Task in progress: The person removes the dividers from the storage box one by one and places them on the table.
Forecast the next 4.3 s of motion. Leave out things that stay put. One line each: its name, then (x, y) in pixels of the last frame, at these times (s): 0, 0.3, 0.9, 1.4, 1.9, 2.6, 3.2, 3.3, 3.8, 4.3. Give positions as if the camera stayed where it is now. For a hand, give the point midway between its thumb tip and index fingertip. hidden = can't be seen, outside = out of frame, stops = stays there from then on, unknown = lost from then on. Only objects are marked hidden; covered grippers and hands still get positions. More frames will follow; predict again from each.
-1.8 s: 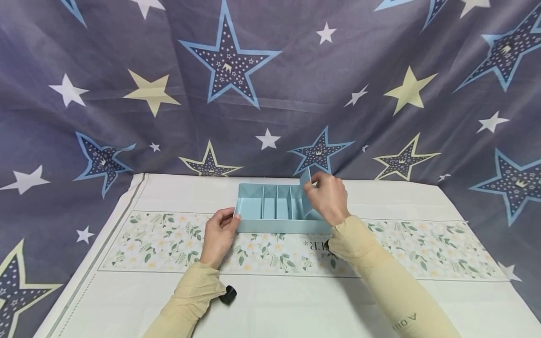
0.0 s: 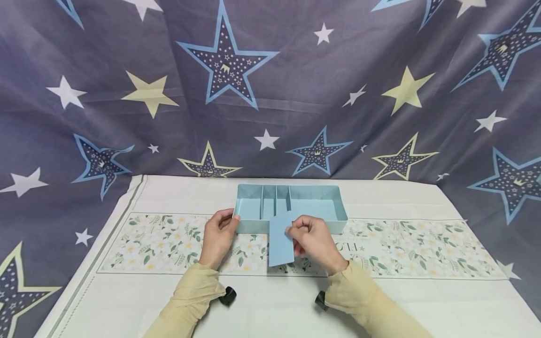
light blue plastic divider: (281, 240) (274, 247) (259, 254) (254, 258) (252, 261) stops
right hand: (281, 230) (274, 238) (260, 247) (254, 251) (253, 254) (255, 260) stops

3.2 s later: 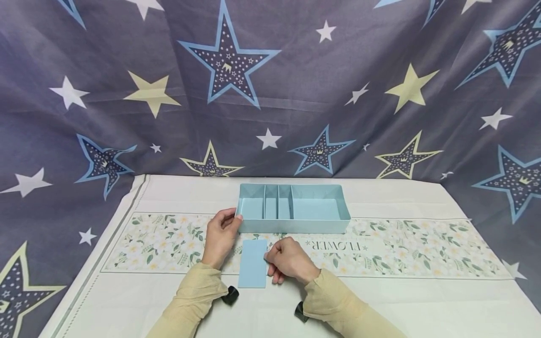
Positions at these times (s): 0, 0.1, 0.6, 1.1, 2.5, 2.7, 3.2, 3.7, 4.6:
right hand: (260, 259) (260, 259) (260, 259) (259, 257) (277, 229) (278, 225) (284, 208) (288, 197) (286, 199)

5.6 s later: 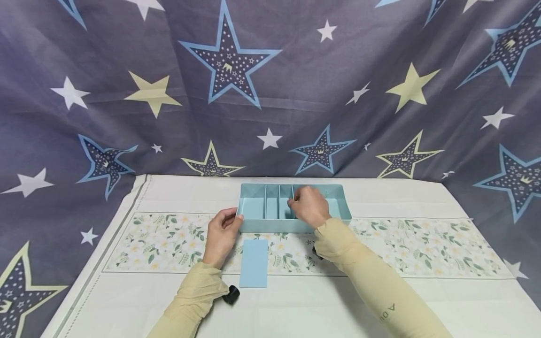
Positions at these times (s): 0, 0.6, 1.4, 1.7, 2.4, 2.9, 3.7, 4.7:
right hand: (285, 201) (286, 202) (287, 199) (287, 197) (290, 196) (292, 192) (293, 186) (297, 188)

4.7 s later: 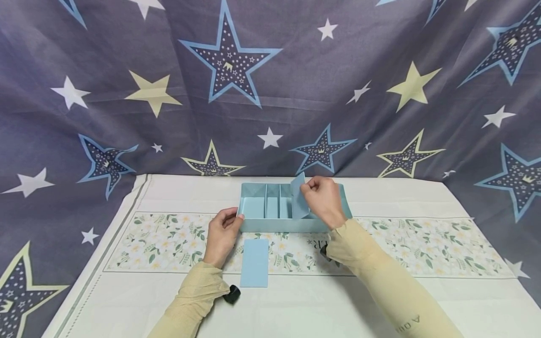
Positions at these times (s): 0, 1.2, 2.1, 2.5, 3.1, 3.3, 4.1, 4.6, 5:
light blue plastic divider: (299, 197) (292, 230) (289, 253) (286, 257) stops
right hand: (298, 188) (291, 220) (289, 244) (287, 248) (284, 250) (284, 250) (284, 251) (285, 251) (288, 253)

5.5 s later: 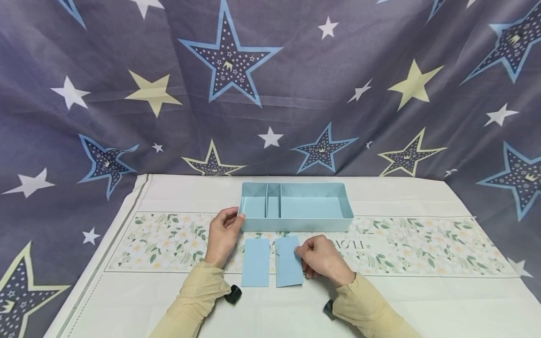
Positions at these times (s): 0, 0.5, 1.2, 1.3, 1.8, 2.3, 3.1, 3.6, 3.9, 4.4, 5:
right hand: (291, 253) (293, 253) (295, 250) (294, 250) (293, 239) (294, 221) (286, 205) (283, 201) (283, 200) stops

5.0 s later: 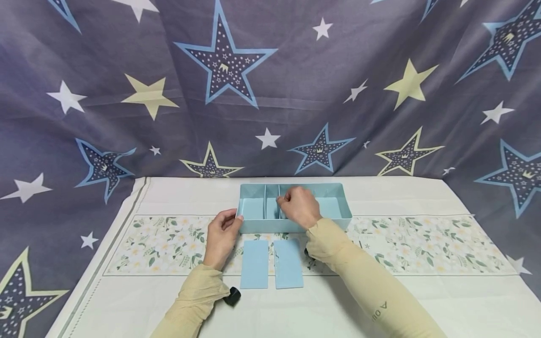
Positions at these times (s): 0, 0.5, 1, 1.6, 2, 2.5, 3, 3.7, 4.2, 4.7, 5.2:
right hand: (277, 202) (274, 203) (276, 203) (276, 203) (276, 203) (277, 201) (278, 200) (278, 197) (280, 194) (281, 192) (282, 189)

